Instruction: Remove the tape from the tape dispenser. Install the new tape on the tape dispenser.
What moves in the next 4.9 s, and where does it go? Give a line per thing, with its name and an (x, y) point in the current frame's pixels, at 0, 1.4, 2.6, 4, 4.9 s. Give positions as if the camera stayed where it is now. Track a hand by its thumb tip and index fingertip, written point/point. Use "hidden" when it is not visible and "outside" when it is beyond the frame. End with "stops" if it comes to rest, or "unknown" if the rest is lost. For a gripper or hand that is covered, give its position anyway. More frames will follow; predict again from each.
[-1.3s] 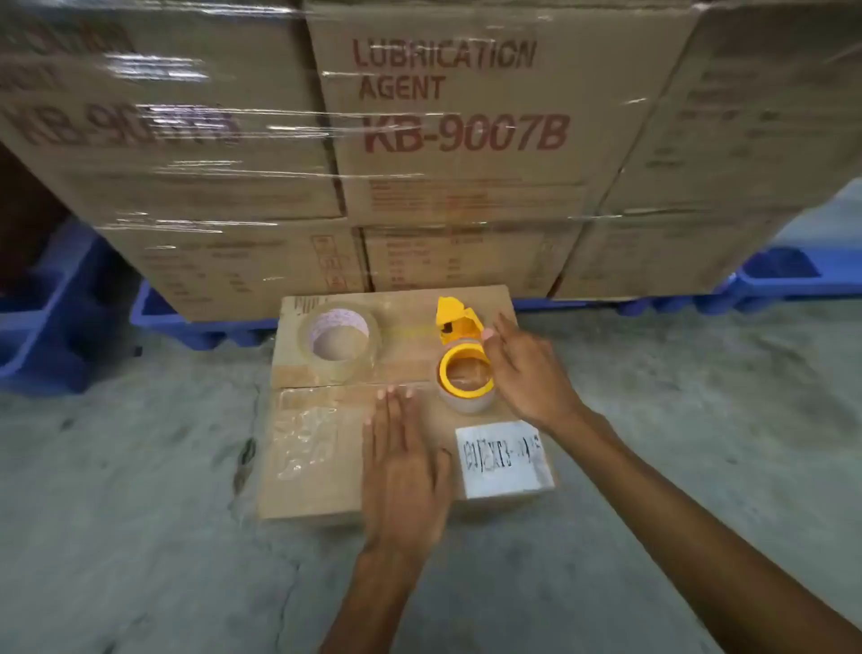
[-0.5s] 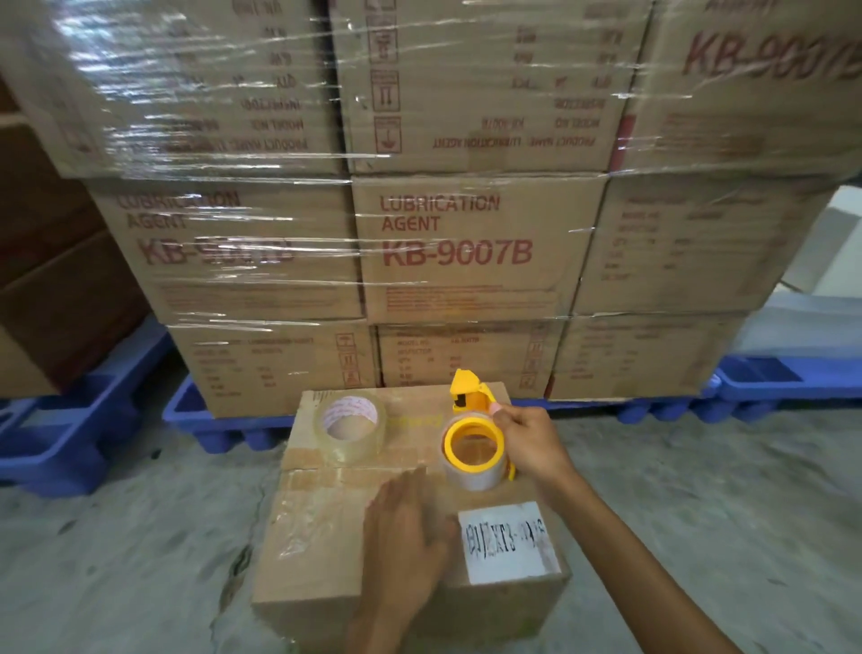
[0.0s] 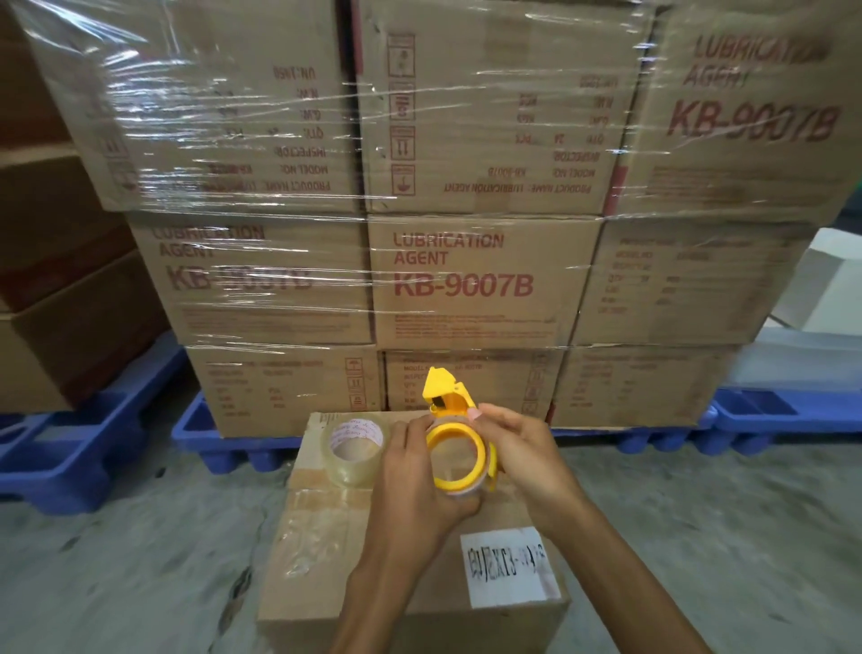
yellow tape dispenser: (458, 426) (444, 470) (466, 450) (471, 424) (478, 432)
nearly empty tape roll: (455, 458) (173, 608) hidden hidden hidden
full roll of clear tape: (356, 449) (356, 449) (363, 446) (424, 452) (443, 461)
left hand: (483, 493)/(451, 420) (212, 640)/(150, 588) (395, 464)/(338, 423) (453, 500)/(415, 412) (465, 517)/(433, 419)
right hand: (466, 412)/(464, 410) (430, 457)/(440, 452) (462, 438)/(454, 440) (451, 436)/(457, 416) (467, 436)/(457, 420)

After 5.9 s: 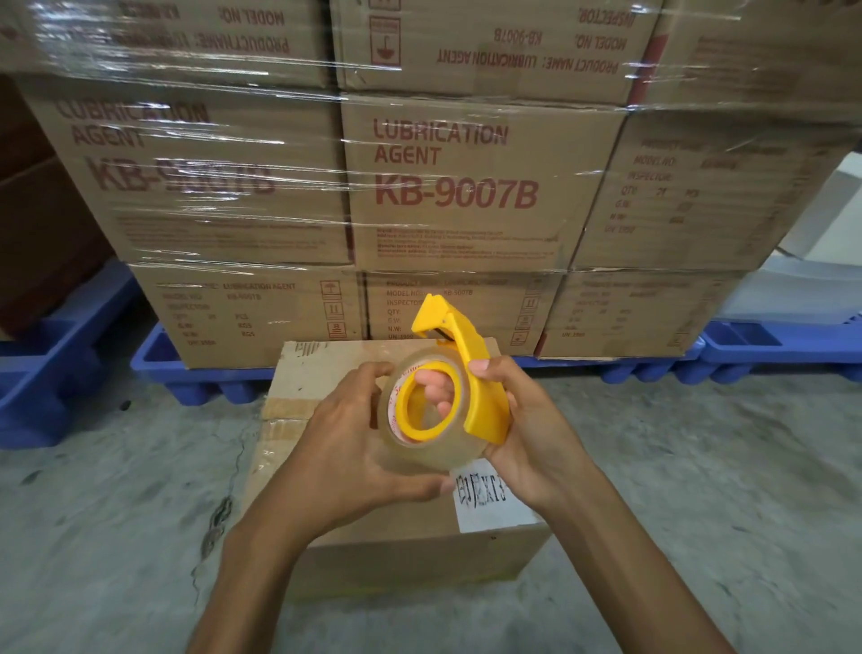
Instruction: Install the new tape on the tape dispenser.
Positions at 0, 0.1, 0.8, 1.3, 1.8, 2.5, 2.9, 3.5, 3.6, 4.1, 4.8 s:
yellow tape dispenser: (462, 369) (460, 366) (465, 367) (476, 379) (475, 379) (471, 380) (465, 387) (466, 391) (469, 391) (490, 390) (527, 385)
full roll of clear tape: (431, 406) (432, 405) (430, 401) (457, 428) (458, 421) (456, 422) (457, 435) (442, 439) (446, 439) (464, 435) (516, 446)
left hand: (456, 485)/(417, 375) (454, 478)/(420, 367) (484, 454)/(416, 359) (486, 517)/(451, 365) (455, 496)/(438, 362) (431, 484)/(416, 371) (449, 511)/(436, 371) (411, 423)/(427, 376) (400, 416)/(432, 377) (430, 367)/(451, 412) (451, 421)/(463, 377)
right hand: (467, 368)/(438, 368) (470, 360)/(437, 365) (461, 368)/(429, 364) (503, 397)/(437, 371) (500, 383)/(436, 378) (488, 379)/(427, 378) (488, 398)/(427, 397) (467, 424)/(439, 367) (470, 426)/(445, 364) (488, 424)/(472, 356) (557, 423)/(486, 409)

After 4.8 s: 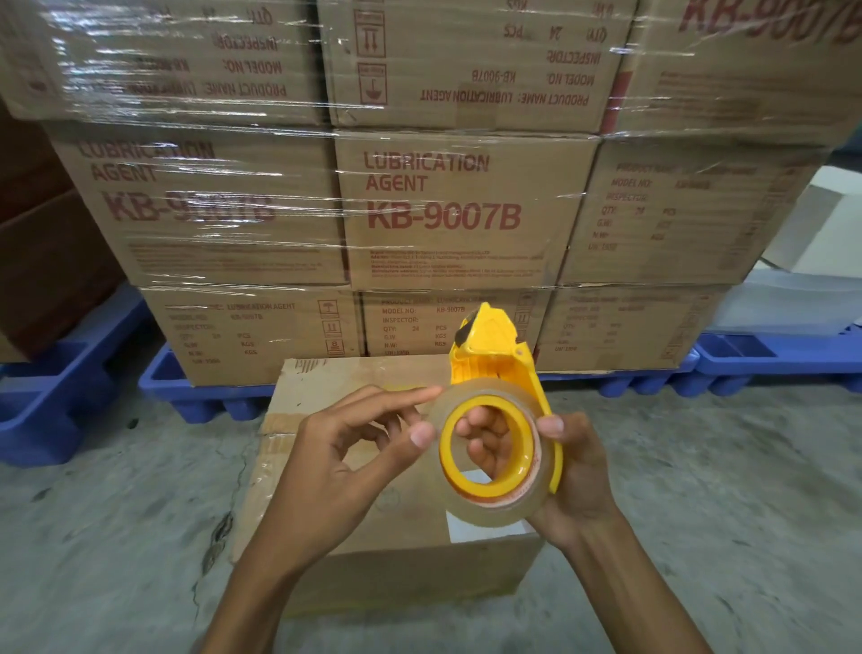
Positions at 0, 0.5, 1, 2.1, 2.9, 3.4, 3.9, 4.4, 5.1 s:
yellow tape dispenser: (501, 394) (510, 395) (521, 386) (508, 406) (486, 397) (471, 395) (476, 391) (519, 367) (496, 352)
full roll of clear tape: (490, 452) (499, 454) (503, 449) (499, 462) (473, 451) (454, 445) (449, 437) (414, 414) (414, 410)
left hand: (429, 428)/(442, 388) (462, 440)/(446, 408) (460, 433)/(448, 409) (460, 490)/(440, 427) (447, 447)/(417, 423) (433, 437)/(409, 410) (416, 421)/(395, 418) (372, 415)/(359, 418) (384, 417)/(367, 418)
right hand: (526, 428)/(464, 417) (519, 415)/(461, 413) (525, 407)/(465, 406) (526, 418)/(465, 424) (503, 425)/(458, 402) (475, 425)/(457, 379) (476, 429)/(458, 377) (491, 406)/(512, 349) (458, 408)/(496, 319)

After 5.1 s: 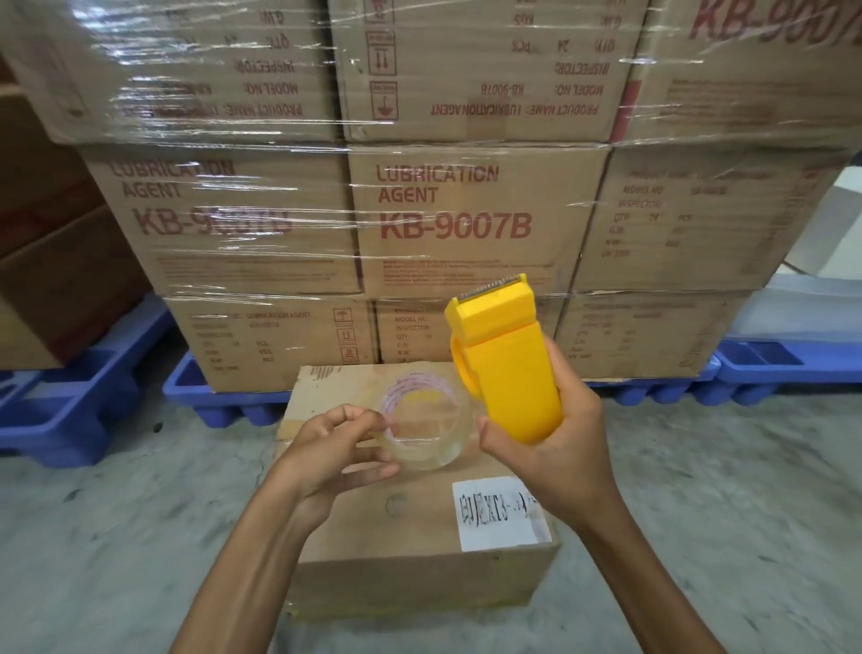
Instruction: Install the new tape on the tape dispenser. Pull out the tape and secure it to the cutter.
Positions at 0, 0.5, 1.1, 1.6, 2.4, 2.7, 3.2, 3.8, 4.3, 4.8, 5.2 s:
yellow tape dispenser: (504, 361) (501, 362) (487, 369) (466, 369) (468, 360) (475, 353) (488, 368) (476, 377) (466, 396) hidden hidden
full roll of clear tape: (424, 418) (421, 390) (416, 387) (422, 382) (427, 390) (439, 379) (464, 398) (450, 410) (460, 445) hidden hidden
left hand: (395, 425)/(378, 425) (418, 401)/(387, 378) (415, 399)/(398, 361) (413, 381)/(402, 350) (398, 364)/(392, 374) (421, 397)/(414, 415) (398, 373)/(403, 343) (388, 367)/(392, 379) (401, 352)/(402, 363) unknown
right hand: (467, 416)/(504, 328) (465, 420)/(495, 338) (465, 406)/(477, 357) (443, 418)/(453, 358) (478, 383)/(441, 357) (488, 369)/(457, 347) (493, 382)/(476, 368) (476, 401)/(444, 373) (484, 430)/(438, 413) unknown

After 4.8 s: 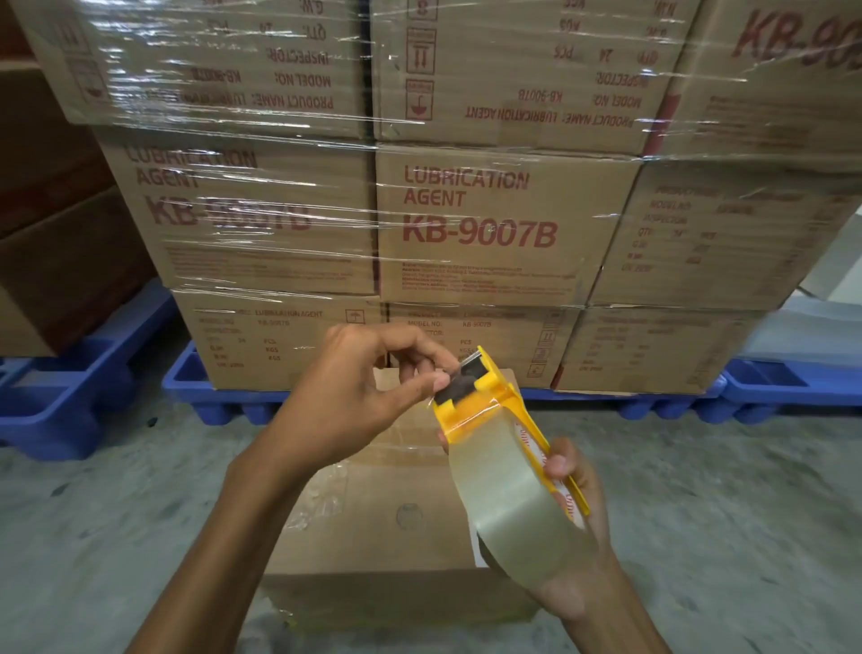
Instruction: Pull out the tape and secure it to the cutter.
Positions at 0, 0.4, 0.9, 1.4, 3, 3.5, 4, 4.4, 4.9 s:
yellow tape dispenser: hidden hidden hidden hidden hidden hidden hidden (486, 467) (501, 439)
full roll of clear tape: hidden hidden hidden hidden hidden hidden hidden (491, 539) (497, 510)

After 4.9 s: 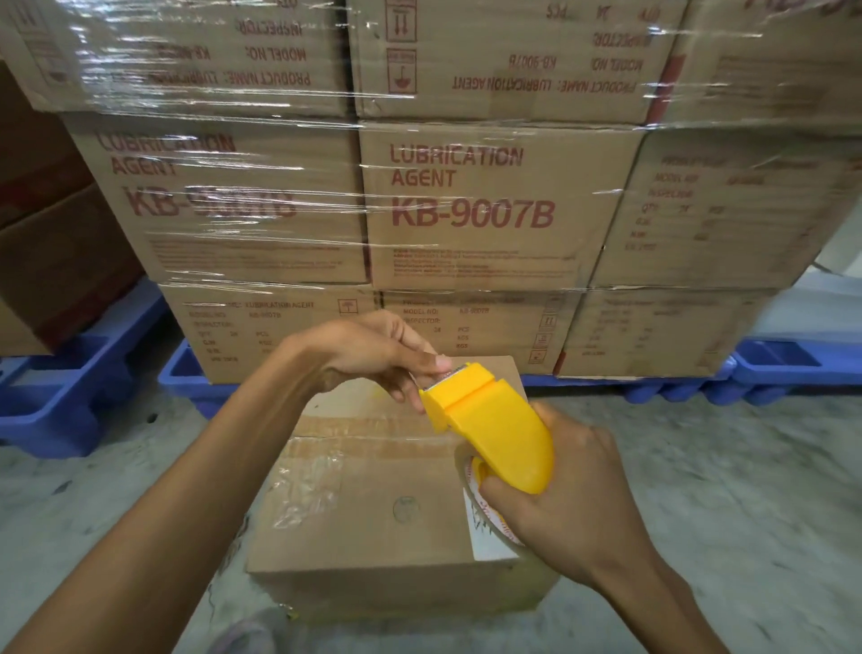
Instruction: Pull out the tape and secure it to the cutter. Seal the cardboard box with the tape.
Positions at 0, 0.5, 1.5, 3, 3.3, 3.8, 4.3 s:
yellow tape dispenser: (494, 432) (495, 430) (490, 471) (505, 583) (503, 628) (524, 637) (407, 428)
full roll of clear tape: (490, 506) (488, 511) (497, 546) outside outside outside hidden
left hand: (453, 368)/(449, 389) (475, 364)/(462, 372) (463, 392)/(461, 396) (486, 418)/(480, 379) (484, 421)/(478, 380) (481, 420)/(479, 381) (350, 448)/(344, 401)
right hand: (474, 465)/(506, 456) (470, 449)/(502, 372) (467, 474)/(491, 438) (474, 573)/(517, 510) (482, 630)/outside (504, 653)/outside (405, 408)/(428, 392)

